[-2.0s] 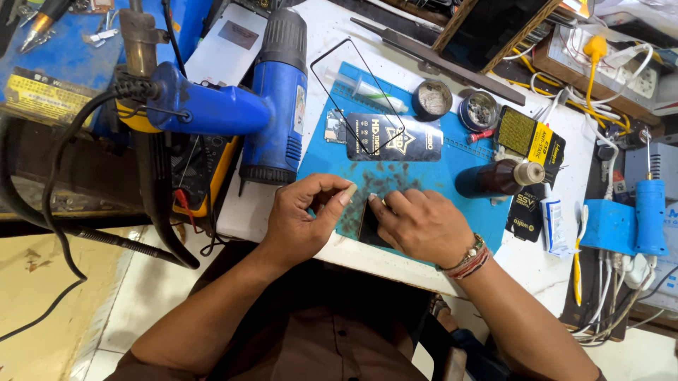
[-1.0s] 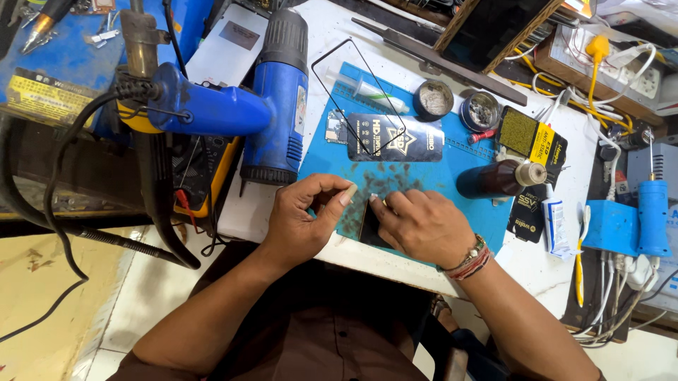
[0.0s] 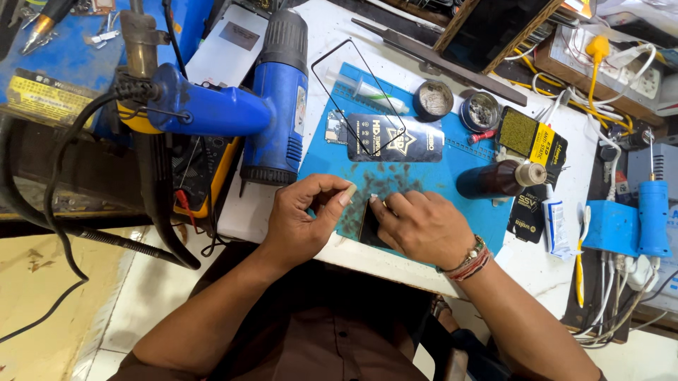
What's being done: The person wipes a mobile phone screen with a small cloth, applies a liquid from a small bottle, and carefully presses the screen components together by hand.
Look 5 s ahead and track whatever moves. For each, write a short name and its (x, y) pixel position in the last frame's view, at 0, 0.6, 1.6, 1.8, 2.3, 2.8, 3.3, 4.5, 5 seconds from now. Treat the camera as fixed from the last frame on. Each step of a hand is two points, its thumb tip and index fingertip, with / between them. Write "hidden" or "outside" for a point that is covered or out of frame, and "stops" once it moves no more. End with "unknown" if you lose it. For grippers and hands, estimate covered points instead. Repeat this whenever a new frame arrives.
right hand: (380, 228)/(375, 202) (381, 231)/(374, 204) (380, 230)/(374, 202) (381, 230)/(374, 203) (380, 229)/(372, 202) (379, 228)/(374, 201) (380, 228)/(373, 201) (381, 226)/(375, 200) (371, 214)/(369, 202)

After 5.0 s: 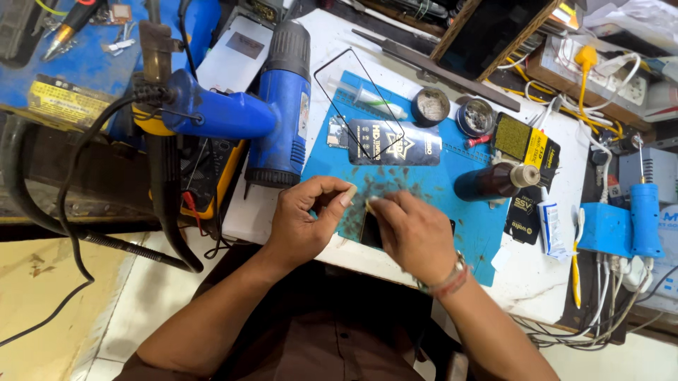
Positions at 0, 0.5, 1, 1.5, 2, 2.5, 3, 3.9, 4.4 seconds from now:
small yellow cloth: (371, 201) (373, 213) (384, 217) (364, 187) (373, 237) (498, 284) (522, 283) stops
brown bottle with beige cap: (494, 182) (494, 182) (494, 182) (494, 182) (494, 182) (499, 184) (536, 231) (561, 268) (558, 260)
left hand: (348, 196)/(352, 191) (349, 197)/(351, 192) (349, 200)/(351, 193) (347, 197)/(349, 192) (368, 277)/(365, 216) (486, 207)/(495, 145) (525, 226)/(567, 218) (607, 259)/(602, 250) (601, 255)/(608, 248)
right hand: (375, 215)/(373, 203) (375, 222)/(374, 215) (388, 224)/(391, 215) (369, 195)/(370, 188) (379, 245)/(378, 238) (505, 295)/(496, 276) (529, 292)/(528, 279) (529, 290)/(526, 277) (529, 295)/(522, 283)

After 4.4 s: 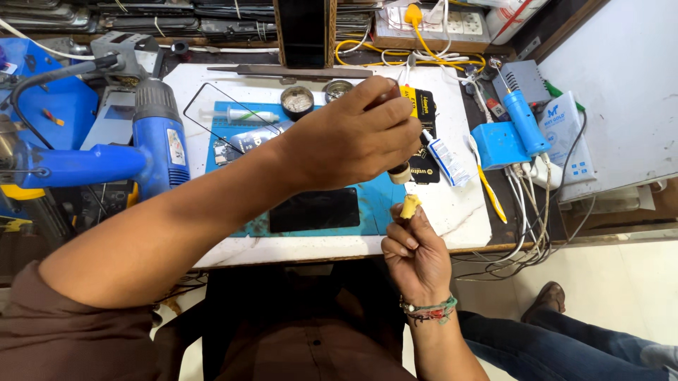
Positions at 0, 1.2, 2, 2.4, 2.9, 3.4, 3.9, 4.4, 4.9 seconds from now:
small yellow cloth: (410, 205) (263, 220) (255, 187) (280, 178) (328, 172) (321, 176) (293, 189) (276, 196) (270, 208)
brown bottle with beige cap: (396, 164) (480, 194) stops
left hand: (400, 140)/(401, 132) (263, 280)/(255, 279) (250, 229)/(244, 219) (256, 228)/(249, 218) (252, 226)/(246, 211) (248, 224)/(241, 209) stops
right hand: (422, 211)/(411, 203) (277, 222)/(269, 215) (258, 188)/(261, 184) (283, 180)/(287, 178) (329, 176)/(333, 173) (325, 177)/(330, 175) (296, 195)/(297, 190) (281, 201)/(284, 196) (276, 214)/(276, 207)

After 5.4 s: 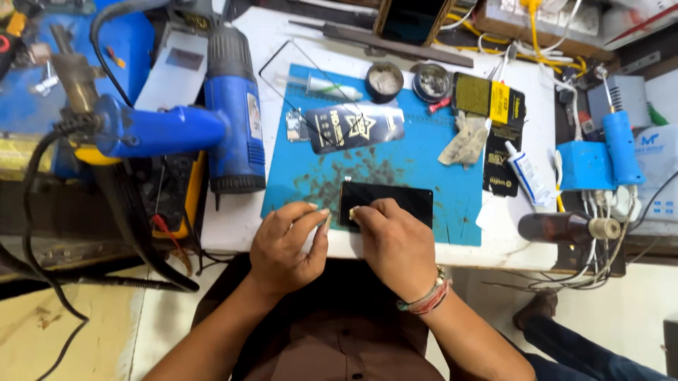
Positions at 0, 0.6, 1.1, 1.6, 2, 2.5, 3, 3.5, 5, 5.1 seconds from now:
small yellow cloth: (353, 214) (366, 199) (362, 198) (380, 204) (360, 193) (355, 189) (382, 193) (371, 192) (386, 197) (386, 196)
right hand: (361, 221)/(356, 214) (372, 202)/(369, 197) (375, 206)/(366, 199) (395, 213)/(381, 205) (375, 200)/(362, 191) (378, 195)/(361, 187) (397, 199)/(379, 193) (390, 198)/(370, 190) (397, 204)/(383, 197) (392, 197)/(372, 188)

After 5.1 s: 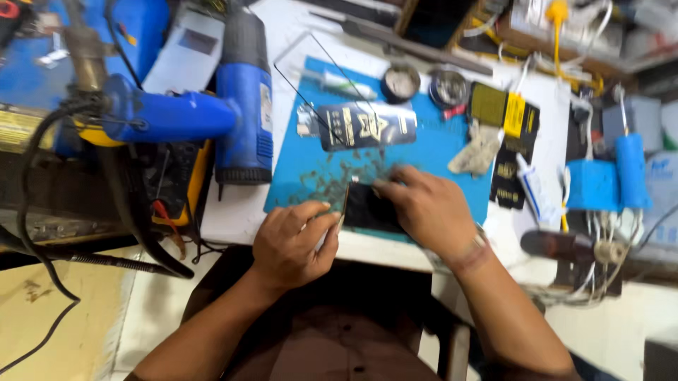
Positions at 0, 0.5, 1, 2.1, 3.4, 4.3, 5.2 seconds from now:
small yellow cloth: (394, 198) (395, 195) (389, 196) (345, 221) (339, 217) (350, 222) (343, 217)
left hand: (334, 228)/(334, 216) (335, 227)/(334, 217) (334, 226)/(333, 216) (320, 215)/(307, 191) (319, 214)/(313, 198) stops
right hand: (399, 200)/(380, 188) (406, 201)/(394, 194) (405, 204)/(388, 197) (352, 227)/(349, 219) (348, 228)/(343, 217) (359, 226)/(354, 216) (356, 232)/(345, 215)

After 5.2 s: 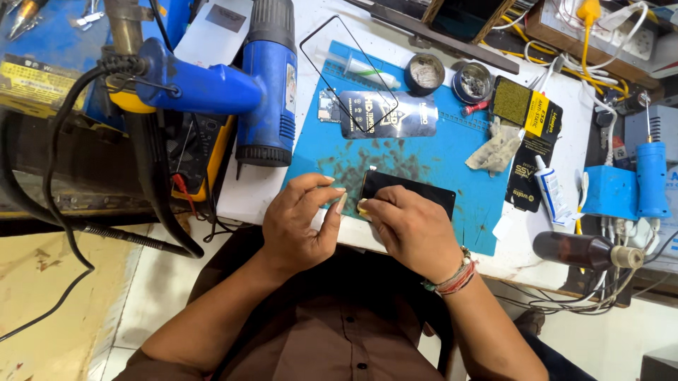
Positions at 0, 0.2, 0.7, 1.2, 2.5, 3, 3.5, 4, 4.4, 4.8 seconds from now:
black phone screen: (413, 192) (413, 192) (413, 192) (413, 192) (413, 192) (430, 209) (419, 215) (405, 178) (407, 199) (407, 199)
small yellow cloth: (362, 207) (364, 217) (369, 219) (372, 220) (381, 231) (474, 257) (489, 272) (489, 266) (477, 247) (446, 180)
left hand: (339, 204)/(338, 191) (338, 205)/(339, 191) (338, 207)/(339, 193) (337, 205)/(336, 194) (334, 203)/(336, 188) (414, 221)/(413, 173) (417, 234)/(419, 191) (405, 195)/(394, 206) (392, 262)/(398, 240) (354, 204)/(355, 187)
right hand: (374, 223)/(365, 205) (382, 230)/(366, 215) (386, 233)/(370, 216) (388, 233)/(371, 215) (395, 239)/(384, 227) (478, 264)/(480, 255) (491, 279)/(495, 269) (490, 274)/(495, 265) (481, 253)/(490, 244) (448, 182)/(453, 179)

